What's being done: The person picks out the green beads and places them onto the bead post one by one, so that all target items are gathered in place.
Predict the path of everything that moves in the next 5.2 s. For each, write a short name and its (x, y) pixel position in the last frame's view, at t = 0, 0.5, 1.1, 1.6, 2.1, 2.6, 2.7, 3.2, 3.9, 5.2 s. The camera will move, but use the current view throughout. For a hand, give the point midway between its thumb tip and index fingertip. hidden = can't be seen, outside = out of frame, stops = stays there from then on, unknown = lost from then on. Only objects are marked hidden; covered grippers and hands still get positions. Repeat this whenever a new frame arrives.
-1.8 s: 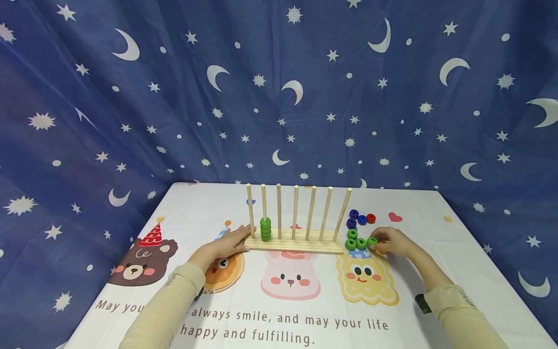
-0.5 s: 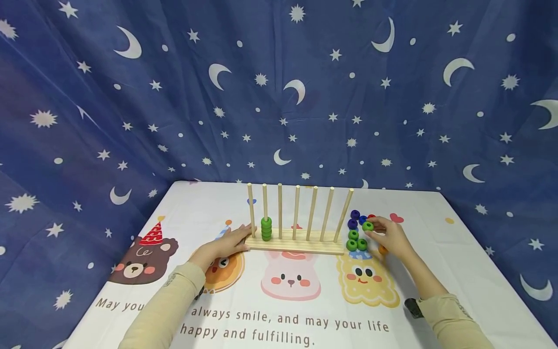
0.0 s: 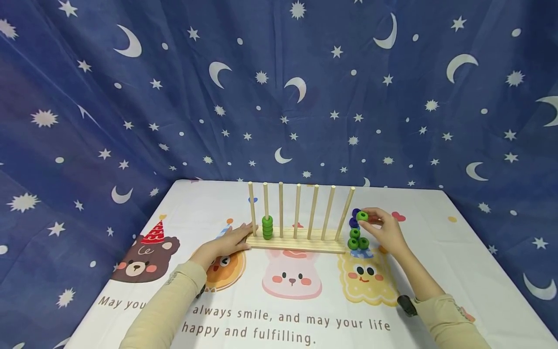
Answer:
green wooden bead: (362, 216) (358, 210) (354, 206) (345, 208) (331, 204) (313, 198) (309, 198) (293, 193) (277, 183) (266, 180)
right hand: (360, 216) (357, 211) (352, 208) (343, 208) (329, 206) (312, 198) (308, 198) (290, 193) (274, 184) (263, 181)

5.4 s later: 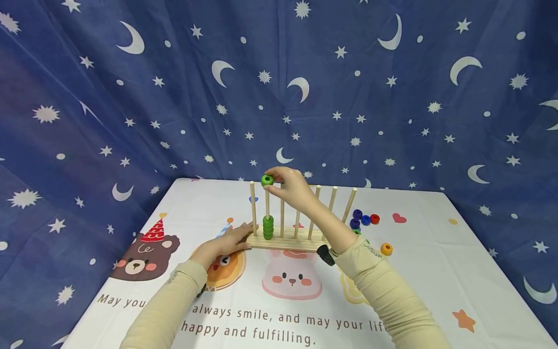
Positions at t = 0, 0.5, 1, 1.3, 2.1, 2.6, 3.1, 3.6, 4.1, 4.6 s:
green wooden bead: (268, 180) (268, 215) stops
right hand: (264, 182) (263, 179) (265, 179) (267, 179) (273, 181) (281, 191) (291, 202) (308, 222) (332, 234) (352, 238)

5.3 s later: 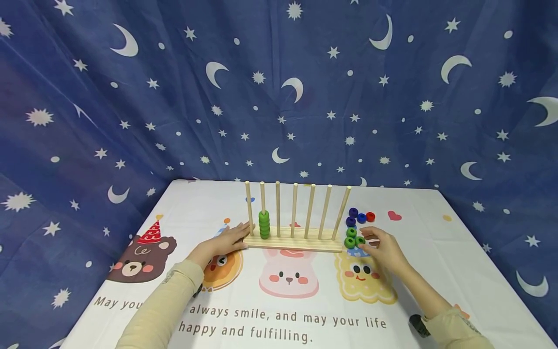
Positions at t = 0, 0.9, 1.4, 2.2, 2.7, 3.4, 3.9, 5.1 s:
green wooden bead: (360, 241) (360, 241) (360, 241) (360, 241) (359, 239) (359, 235) (358, 227) (354, 211)
right hand: (359, 238) (356, 241) (357, 243) (357, 243) (358, 241) (357, 236) (357, 228) (352, 212)

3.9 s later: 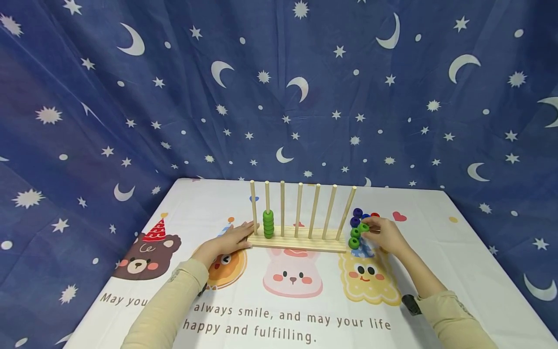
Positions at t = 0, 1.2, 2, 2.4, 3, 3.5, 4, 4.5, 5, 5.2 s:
green wooden bead: (363, 228) (360, 212) (356, 209) (346, 209) (330, 206) (311, 202) (298, 201) (285, 196) (275, 184) (272, 181)
right hand: (361, 228) (356, 212) (354, 209) (345, 209) (328, 207) (309, 204) (296, 202) (282, 197) (272, 185) (269, 181)

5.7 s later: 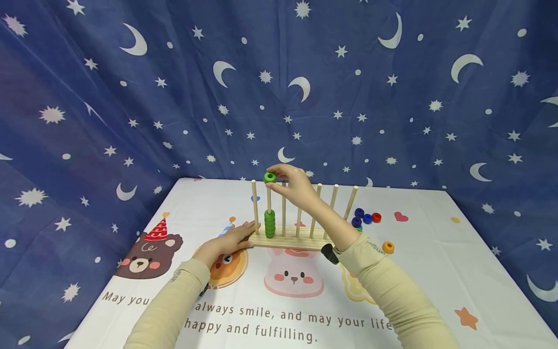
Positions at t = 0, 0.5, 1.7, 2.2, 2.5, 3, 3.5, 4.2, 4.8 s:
green wooden bead: (269, 177) (270, 177) (269, 208) stops
right hand: (266, 178) (265, 178) (266, 178) (270, 177) (272, 176) (279, 181) (293, 190) (315, 201) (335, 210)

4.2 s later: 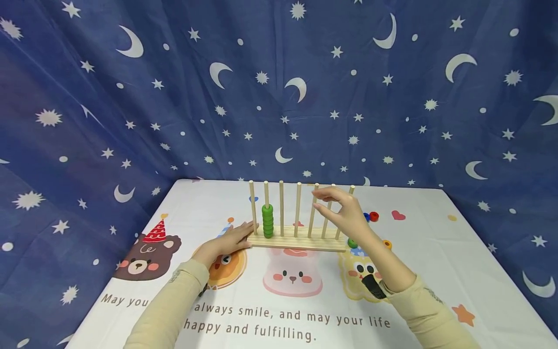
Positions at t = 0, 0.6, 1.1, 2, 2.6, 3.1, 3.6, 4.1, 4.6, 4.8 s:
right hand: (312, 201) (332, 209) (344, 221) (353, 235) (351, 239) stops

